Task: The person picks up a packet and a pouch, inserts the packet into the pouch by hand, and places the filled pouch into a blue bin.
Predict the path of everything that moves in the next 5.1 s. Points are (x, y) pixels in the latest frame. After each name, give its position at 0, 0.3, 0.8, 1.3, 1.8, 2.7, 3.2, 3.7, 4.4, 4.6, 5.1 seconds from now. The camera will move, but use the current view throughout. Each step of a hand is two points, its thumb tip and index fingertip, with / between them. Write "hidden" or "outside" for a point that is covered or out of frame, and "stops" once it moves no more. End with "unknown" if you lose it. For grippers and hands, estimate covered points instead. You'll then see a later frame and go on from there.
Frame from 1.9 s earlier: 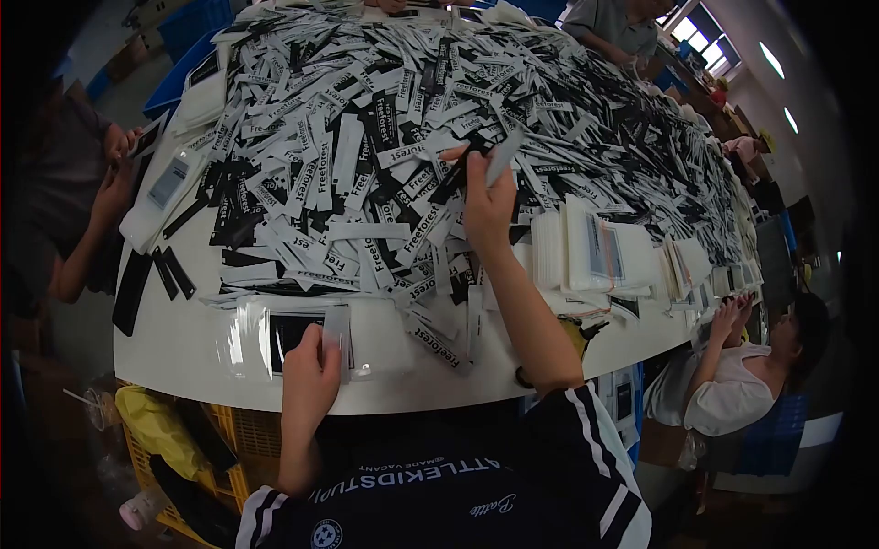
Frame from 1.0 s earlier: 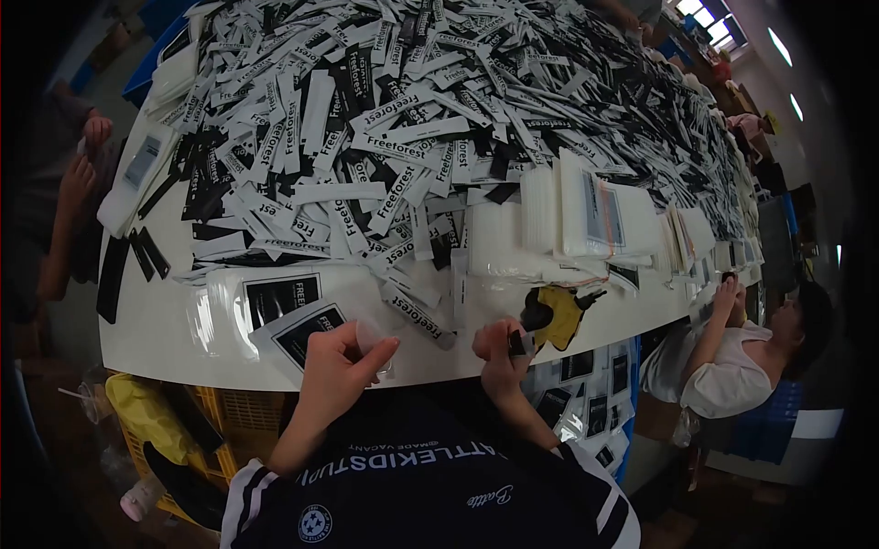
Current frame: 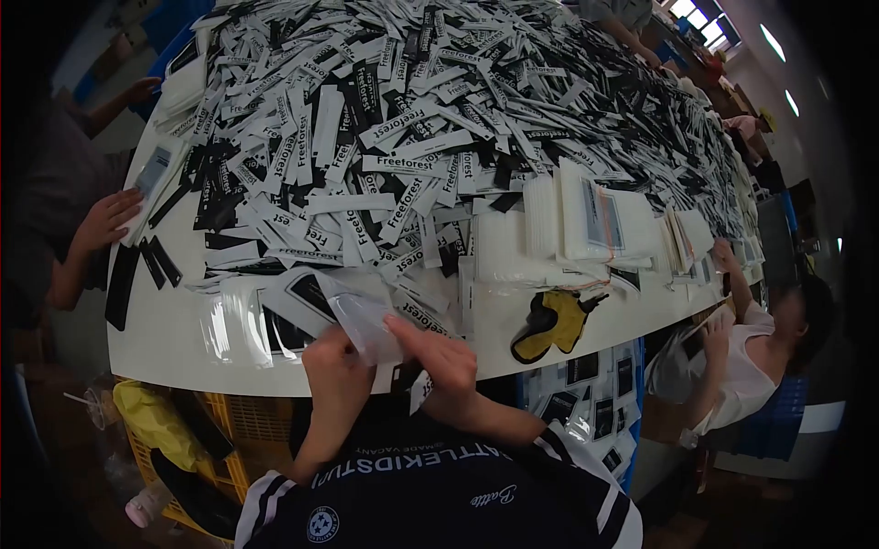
clear pouch with black label: (343, 313) (412, 354) (432, 357) (412, 361) (417, 392) hidden hidden hidden hidden hidden hidden
pair of black and white packets: (412, 383) (499, 354) (492, 318) (431, 337) hidden hidden hidden hidden hidden hidden hidden
clear pouch with black label: (284, 332) (284, 332) (284, 332) (284, 332) (284, 332) (284, 332) (284, 332) (288, 316) (328, 324) (345, 325) (310, 316)
pair of black and white packets: hidden hidden hidden hidden hidden hidden hidden (480, 135) (521, 340) (508, 338) (395, 341)
left hand: (374, 347)/(362, 330) (444, 394)/(416, 329) (447, 380)/(426, 301) (392, 347)/(395, 334) (411, 375)/(407, 369) (388, 341)/(368, 300) (370, 335)/(354, 317) (340, 331)/(332, 332) (377, 337)/(357, 360) (401, 347)/(379, 363) (387, 355)/(372, 359)
right hand: (399, 364)/(396, 318) (444, 355)/(439, 338) (460, 338)/(435, 289) (466, 328)/(454, 291) (427, 364)/(419, 358) (471, 323)/(480, 293) (447, 180)/(444, 172) (463, 139)/(471, 141) (500, 314)/(489, 324) (472, 314)/(472, 325) (385, 364)/(372, 340)

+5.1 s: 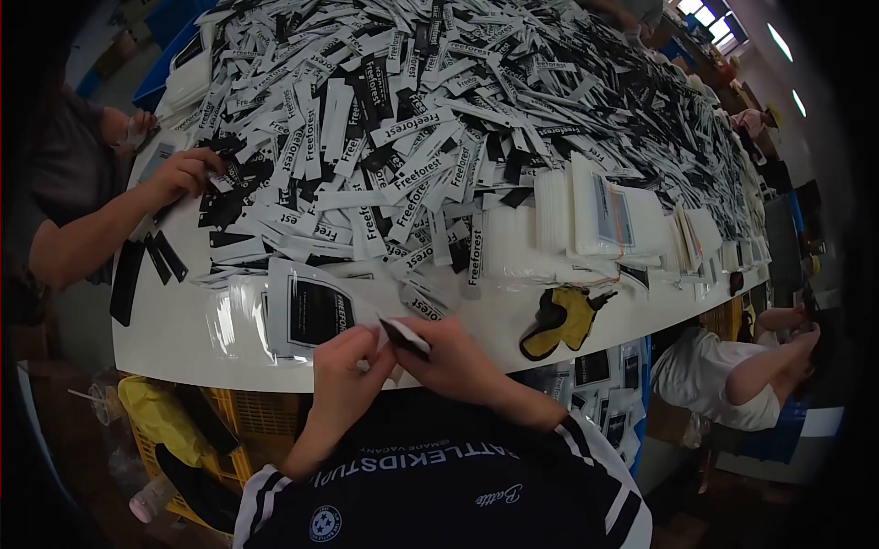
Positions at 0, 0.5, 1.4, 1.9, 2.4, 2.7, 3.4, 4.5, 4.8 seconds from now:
clear pouch with black label: (319, 313) (354, 324) (411, 355) (407, 369) (418, 365) (449, 363) hidden hidden hidden
pair of black and white packets: (405, 338) (458, 361) (480, 330) hidden hidden hidden hidden hidden hidden
clear pouch with black label: (302, 320) (302, 320) (302, 320) (302, 320) (302, 320) (302, 320) (302, 320) (305, 321) (331, 318)
pair of black and white packets: hidden hidden hidden hidden hidden hidden (430, 282) (543, 323) (548, 339)
left hand: (396, 352)/(382, 356) (415, 395)/(396, 350) (440, 379)/(412, 294) (389, 346)/(390, 342) (411, 352)/(399, 349) (419, 360)/(411, 349) (372, 348)/(346, 303) (352, 319)/(337, 339) (348, 327)/(339, 347)
right hand: (395, 361)/(382, 337) (418, 368)/(417, 341) (444, 338)/(426, 301) (439, 353)/(425, 343) (430, 358)/(424, 345) (480, 366)/(478, 357) (437, 310)/(441, 283) (530, 302)/(536, 299) (549, 308)/(551, 309)

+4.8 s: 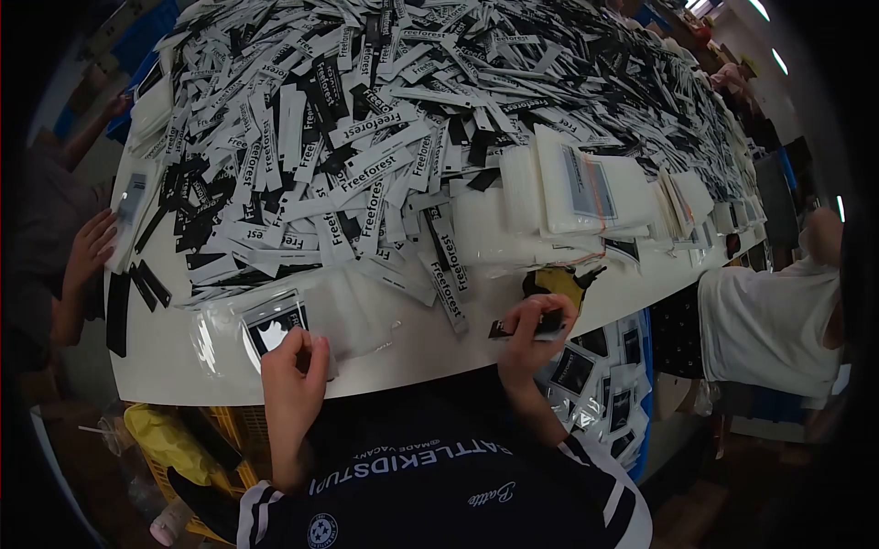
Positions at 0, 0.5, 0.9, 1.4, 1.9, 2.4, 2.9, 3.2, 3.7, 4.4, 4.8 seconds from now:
clear pouch with black label: (282, 334) (316, 347) (282, 338) (288, 321) (297, 310) (300, 327) (298, 335) (316, 346) (391, 368) (398, 381) (408, 387)
pair of black and white packets: (530, 327) (406, 322) (359, 369) (364, 376) (374, 384) (366, 369) (377, 371) (411, 375) (478, 331) (473, 335) hidden
left hand: (321, 335)/(314, 355) (396, 357)/(373, 367) (367, 351)/(344, 354) (367, 337)/(349, 329) (368, 340)/(356, 335) (374, 347)/(363, 333) (377, 360)/(370, 339) (385, 372)/(376, 359) (449, 404)/(427, 370) (394, 360)/(390, 327) (404, 376)/(406, 367)
right hand: (527, 294)/(530, 295) (388, 348)/(392, 341) (368, 365)/(348, 326) (369, 357)/(355, 314) (373, 354)/(365, 314) (389, 347)/(371, 319) (378, 352)/(361, 328) (399, 359)/(389, 327) (425, 370)/(435, 345) (442, 358)/(431, 299) (447, 377)/(433, 369)

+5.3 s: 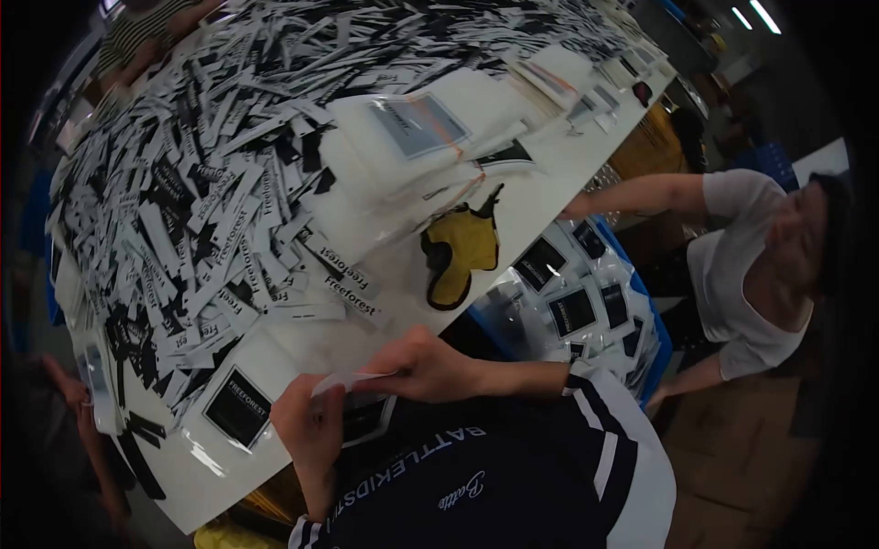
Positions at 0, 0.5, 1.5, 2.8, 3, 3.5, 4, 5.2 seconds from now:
clear pouch with black label: (364, 408) (539, 329) hidden hidden hidden hidden hidden hidden
clear pouch with black label: (243, 405) (243, 405) (237, 408) (236, 401) (231, 397) (255, 405) (286, 426) (265, 420)
pair of black and white packets: hidden hidden hidden (211, 164) (183, 154) (371, 319) (329, 376) (307, 400)
left hand: (341, 383)/(328, 384) (326, 373)/(323, 354) (252, 397)/(244, 377) (241, 399)/(239, 383) (244, 406)/(244, 405) (286, 396)/(289, 405) (338, 410)/(331, 420) (287, 438)/(259, 452)
right hand: (364, 388)/(364, 379) (577, 301)/(588, 283) (301, 251)/(297, 238) (229, 165)/(240, 151) (168, 177)/(191, 173) (339, 303)/(341, 310) (321, 405)/(310, 392) (294, 401)/(279, 385)

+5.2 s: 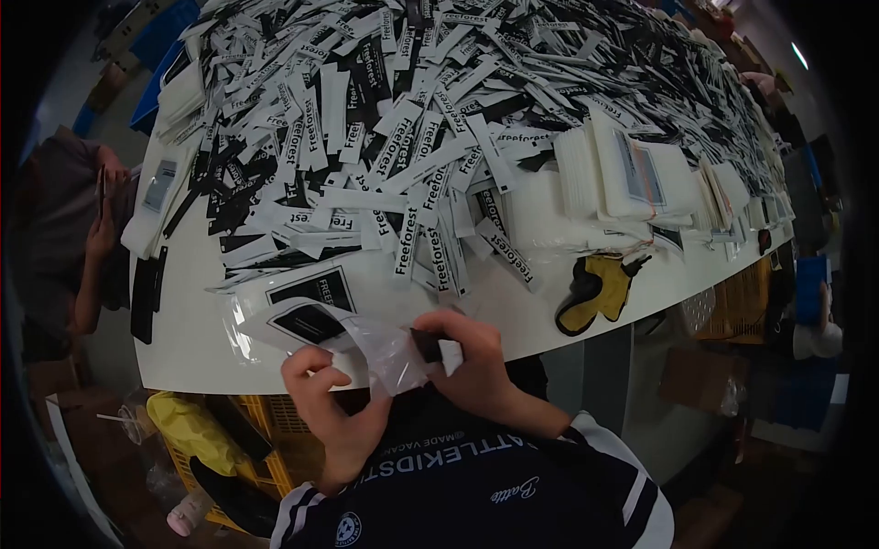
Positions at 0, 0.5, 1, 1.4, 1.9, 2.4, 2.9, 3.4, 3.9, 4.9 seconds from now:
clear pouch with black label: (357, 343) (413, 337) (399, 372) (419, 364) (426, 344) (450, 280) (466, 235) (481, 237) (474, 238) (455, 211)
pair of black and white packets: (437, 349) (567, 305) (465, 306) hidden hidden hidden hidden hidden hidden hidden
left hand: (383, 375)/(352, 376) (449, 371)/(413, 287) (386, 328)/(387, 316) (424, 336)/(418, 331) (434, 302)/(413, 311) (424, 243)/(414, 245) (447, 191)/(439, 196) (463, 198)/(454, 183) (456, 198)/(446, 185) (418, 167)/(428, 152)
right hand: (415, 343)/(419, 320) (581, 298)/(557, 281) (497, 287)/(499, 238) (437, 359)/(429, 358) (448, 318)/(444, 310) (468, 232)/(471, 226) (629, 67)/(646, 79) (514, 48)/(524, 61) (378, 53)/(408, 33) (452, 89)/(461, 85)

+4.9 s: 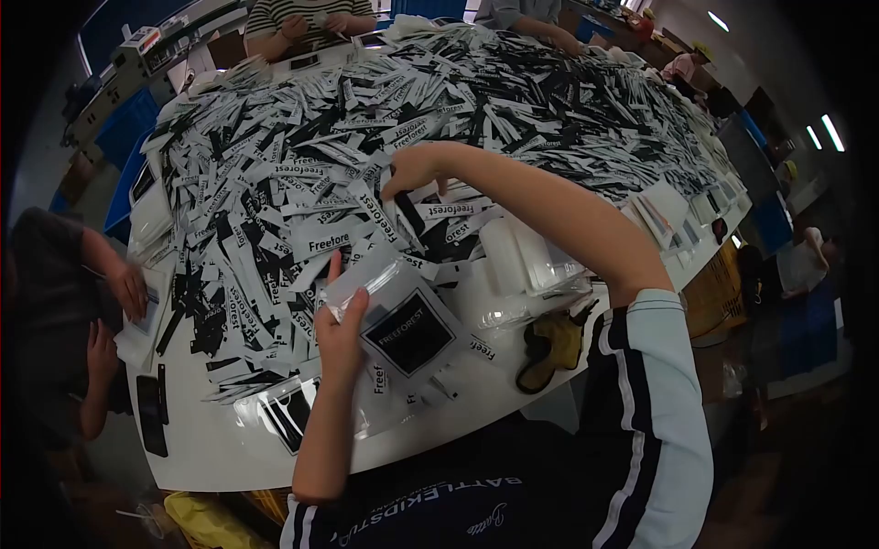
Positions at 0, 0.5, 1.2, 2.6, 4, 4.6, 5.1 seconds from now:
clear pouch with black label: (398, 318) (319, 260) (432, 346) stops
clear pouch with black label: (291, 413) (291, 413) (291, 413) (320, 426) (332, 421) (320, 434) (340, 442)
pair of black and white packets: hidden (379, 203) (594, 302) (432, 424) (390, 458) (384, 477) (420, 452)
left hand: (360, 291)/(367, 273) (273, 215)/(286, 209) (366, 270)/(339, 229) (356, 456)/(354, 443) (365, 440)/(352, 440) (366, 431)/(357, 425) (398, 458)/(390, 440)
right hand: (380, 204)/(389, 194) (374, 208)/(349, 198) (571, 305)/(552, 308) (400, 428)/(405, 441) (381, 454)/(364, 417) (389, 442)/(362, 417) (407, 450)/(392, 423)

